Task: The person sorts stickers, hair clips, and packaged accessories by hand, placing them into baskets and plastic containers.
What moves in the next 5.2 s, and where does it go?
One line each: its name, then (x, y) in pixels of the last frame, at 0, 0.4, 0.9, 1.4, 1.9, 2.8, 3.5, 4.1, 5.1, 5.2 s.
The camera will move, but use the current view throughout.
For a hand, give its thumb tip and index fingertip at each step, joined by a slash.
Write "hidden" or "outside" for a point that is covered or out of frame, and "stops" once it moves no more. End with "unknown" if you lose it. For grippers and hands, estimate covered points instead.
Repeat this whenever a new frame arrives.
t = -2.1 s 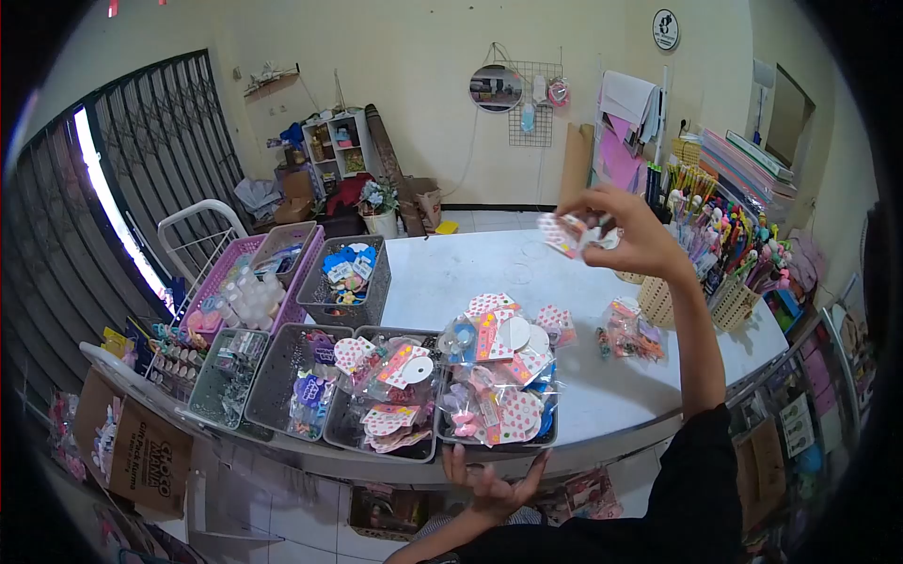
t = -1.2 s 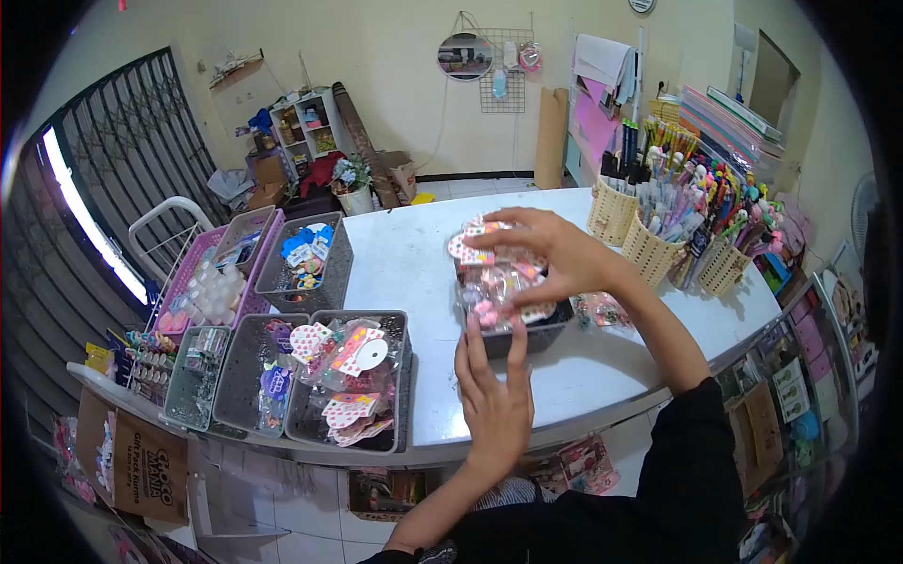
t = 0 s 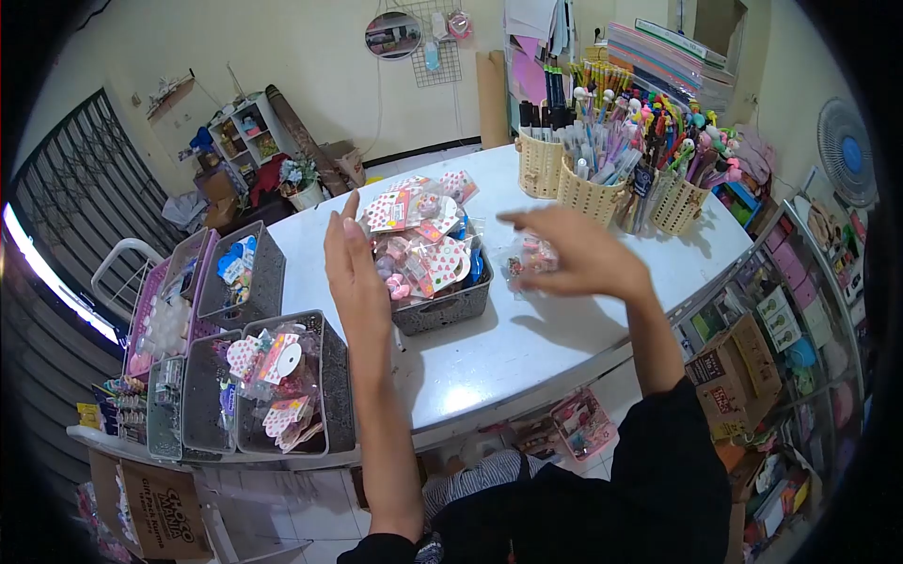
gray basket of packaged accessories: (289, 385) (289, 385) (283, 388) (292, 384) (317, 367) (291, 362) (317, 341) (313, 359) (303, 311) (301, 299)
clear packet of colorful bead accessories: (522, 265) (525, 265) (511, 289) (325, 359) (325, 359) (325, 359) (325, 359) (325, 359) hidden hidden
purple card packet with orange star clips: (538, 274) (538, 274) (538, 274) (538, 274) (558, 263) (370, 375) (213, 400) (228, 410) stops
heart-patterned hair clip packets: hidden hidden hidden (531, 236) (531, 236) (531, 236) (531, 236) (530, 238) (532, 217) (544, 224)
left hand: (353, 223)/(360, 198) (444, 294)/(388, 240) (226, 475)/(195, 421) (320, 461)/(295, 421) (365, 416)/(333, 402) (395, 463)/(390, 457) (346, 432)/(327, 415) (344, 420)/(317, 408) (316, 367)/(304, 339) (312, 350)/(302, 324)
right hand: (517, 276)/(502, 209) (525, 295)/(492, 252) (535, 316)/(558, 283) (431, 392)/(404, 359) (561, 286)/(564, 271) (409, 426)/(397, 396) (224, 420)/(198, 403) (525, 252)/(525, 225) (555, 233)/(554, 201) (563, 244)/(565, 211)

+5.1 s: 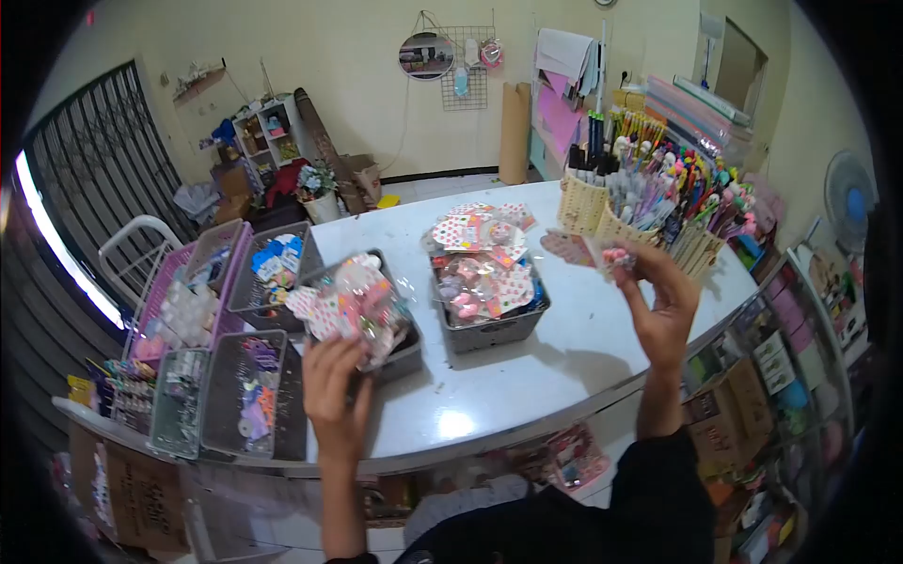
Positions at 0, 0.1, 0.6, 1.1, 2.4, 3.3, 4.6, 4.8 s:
gray basket of packaged accessories: (363, 319) (361, 306) (363, 257) (357, 246) stops
heart-patterned hair clip packets: (587, 254) (593, 260) (597, 286) (595, 295) (600, 294) (364, 350) (393, 371) (341, 363)
left hand: (367, 376)/(362, 347) (364, 359)/(362, 332) (356, 271)/(356, 261) (376, 280)/(360, 246) (533, 396)/(408, 355) (356, 366)/(336, 341) (292, 361)/(401, 312) (262, 359)/(347, 300)
right hand: (617, 269)/(621, 242) (618, 279)/(624, 252) (617, 300)/(618, 280) (614, 305)/(616, 287) (620, 321)/(627, 303) (444, 299)/(450, 259) (393, 349)/(385, 309) (427, 272)/(410, 227)

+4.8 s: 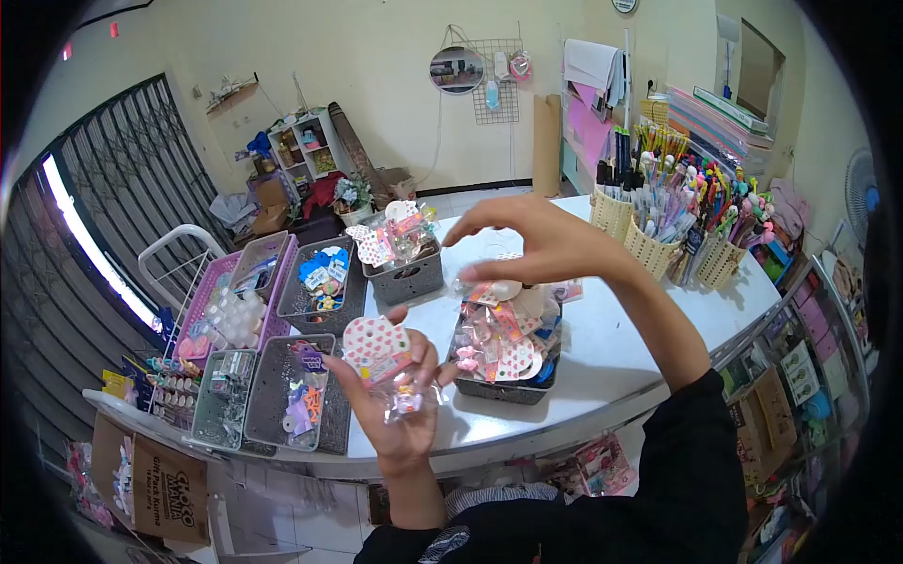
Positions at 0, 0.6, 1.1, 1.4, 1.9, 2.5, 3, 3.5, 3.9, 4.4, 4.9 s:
dotted packet with pink bow clip: (491, 358) (491, 358) (491, 358) (491, 358) (491, 358) (491, 358) (491, 358) (485, 365) (472, 365) (545, 449) outside
heart-patterned hair clip packets: (388, 364) (374, 345) (395, 367) (393, 371) (408, 376) (376, 351) (375, 360) (368, 353) (357, 350) (535, 437) outside
left hand: (319, 357)/(398, 307) (317, 333)/(399, 301) (327, 347)/(406, 304) (341, 377)/(431, 328) (412, 407)/(450, 364) (420, 362)/(404, 322) (425, 392)/(406, 346) (392, 405)/(407, 356) (403, 385)/(399, 331) (539, 496)/(574, 431) outside
right hand: (468, 283)/(453, 244) (495, 233)/(494, 213) (411, 359)/(374, 329) (423, 371)/(380, 334) (429, 358)/(394, 293) (477, 309)/(457, 274) (502, 370)/(456, 348) (527, 364)/(491, 352) (508, 345)/(477, 335) (557, 422)/(508, 386) outside/(693, 551)

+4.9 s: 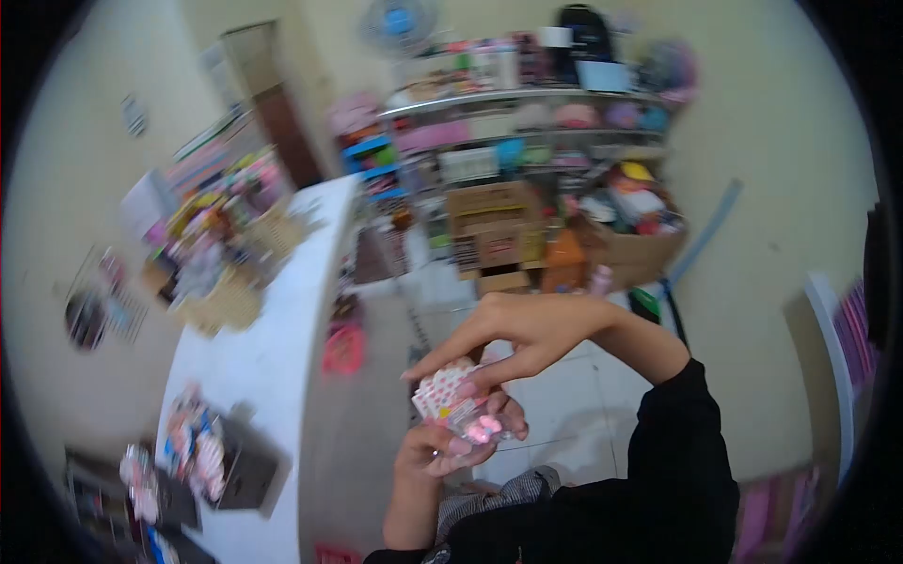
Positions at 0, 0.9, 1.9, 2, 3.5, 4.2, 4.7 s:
long purple plastic basket: hidden hidden (860, 311) (861, 311) (705, 471) (293, 432) (279, 381)
dotted packet with pink bow clip: (466, 409) hidden hidden hidden (775, 460) (293, 367) (229, 341)
heart-patterned hair clip packets: (459, 405) hidden hidden hidden (783, 462) (271, 387) (219, 339)

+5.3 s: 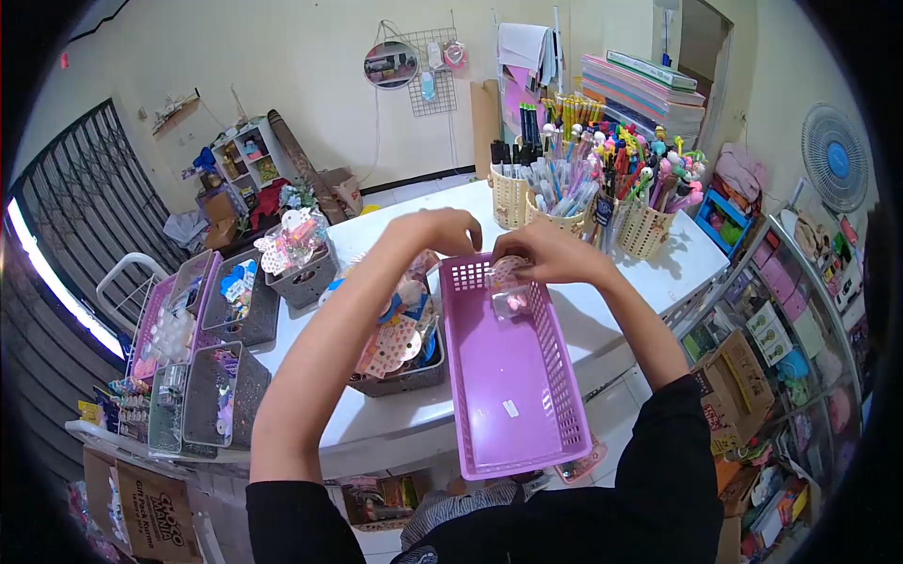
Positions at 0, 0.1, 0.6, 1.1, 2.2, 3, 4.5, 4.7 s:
dotted packet with pink bow clip: (511, 288) (509, 289) (509, 298) (509, 312) (513, 304) stops
blue card accessory packet: (343, 295) (343, 295) (343, 295) (343, 295) (343, 295) (343, 295) (364, 280) (366, 282)
left hand: (463, 253)/(472, 243) (444, 234)/(450, 224) (382, 250)/(372, 239) (353, 239)/(362, 246) (300, 271)/(319, 267) (307, 300)/(321, 290) (356, 302)/(338, 280) (356, 300)/(338, 276)
right hand: (519, 275)/(499, 256) (519, 277)/(501, 259) (518, 287)/(497, 261) (516, 293)/(490, 259) (357, 234)/(382, 229) (385, 268)/(382, 254) (418, 269)/(393, 207) (430, 269)/(405, 201)

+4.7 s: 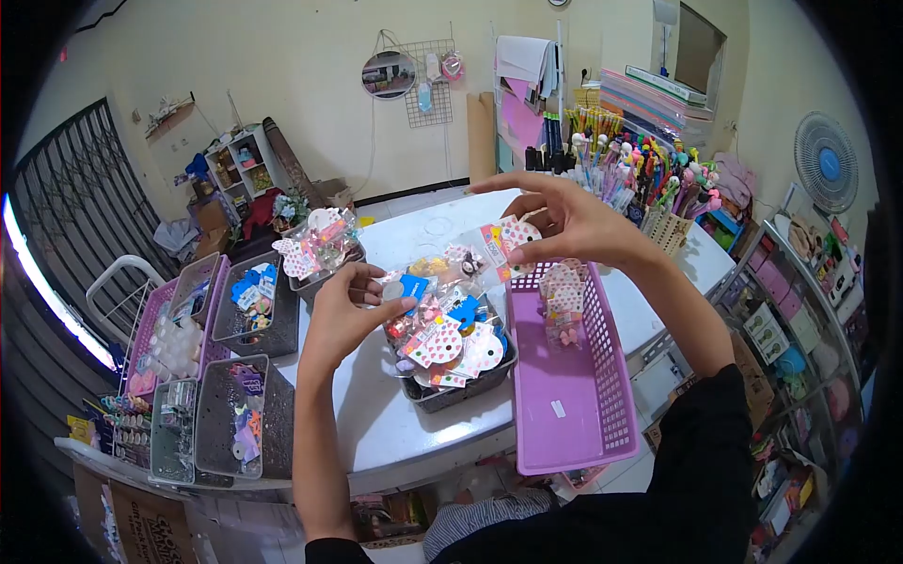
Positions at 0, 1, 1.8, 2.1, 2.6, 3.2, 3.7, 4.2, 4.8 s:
dotted packet with black hair accessory: (497, 248) (388, 310) (471, 233) (495, 239) (500, 259) (661, 296) outside (509, 529) (482, 509)
blue card accessory packet: (416, 285) (340, 313) (466, 215) (494, 218) (496, 244) (664, 289) outside (509, 526) (483, 507)
heart-patterned packet with red clip: (432, 343) (432, 343) (405, 345) (404, 353) (422, 464) (422, 464) (422, 464) (422, 464) (482, 512)
left hand: (406, 305)/(381, 280) (330, 289)/(326, 294) (400, 335)/(375, 287) (392, 343)/(376, 318) (378, 402)/(337, 370) (425, 455)/(418, 425) (427, 475)/(424, 460) outside outside
right hand: (515, 266)/(479, 196) (389, 302)/(365, 271) (485, 223)/(472, 186) (514, 228)/(504, 189) (513, 248)/(502, 211) (695, 287)/(697, 242) outside (508, 529)/(512, 523) (483, 507)/(486, 502)

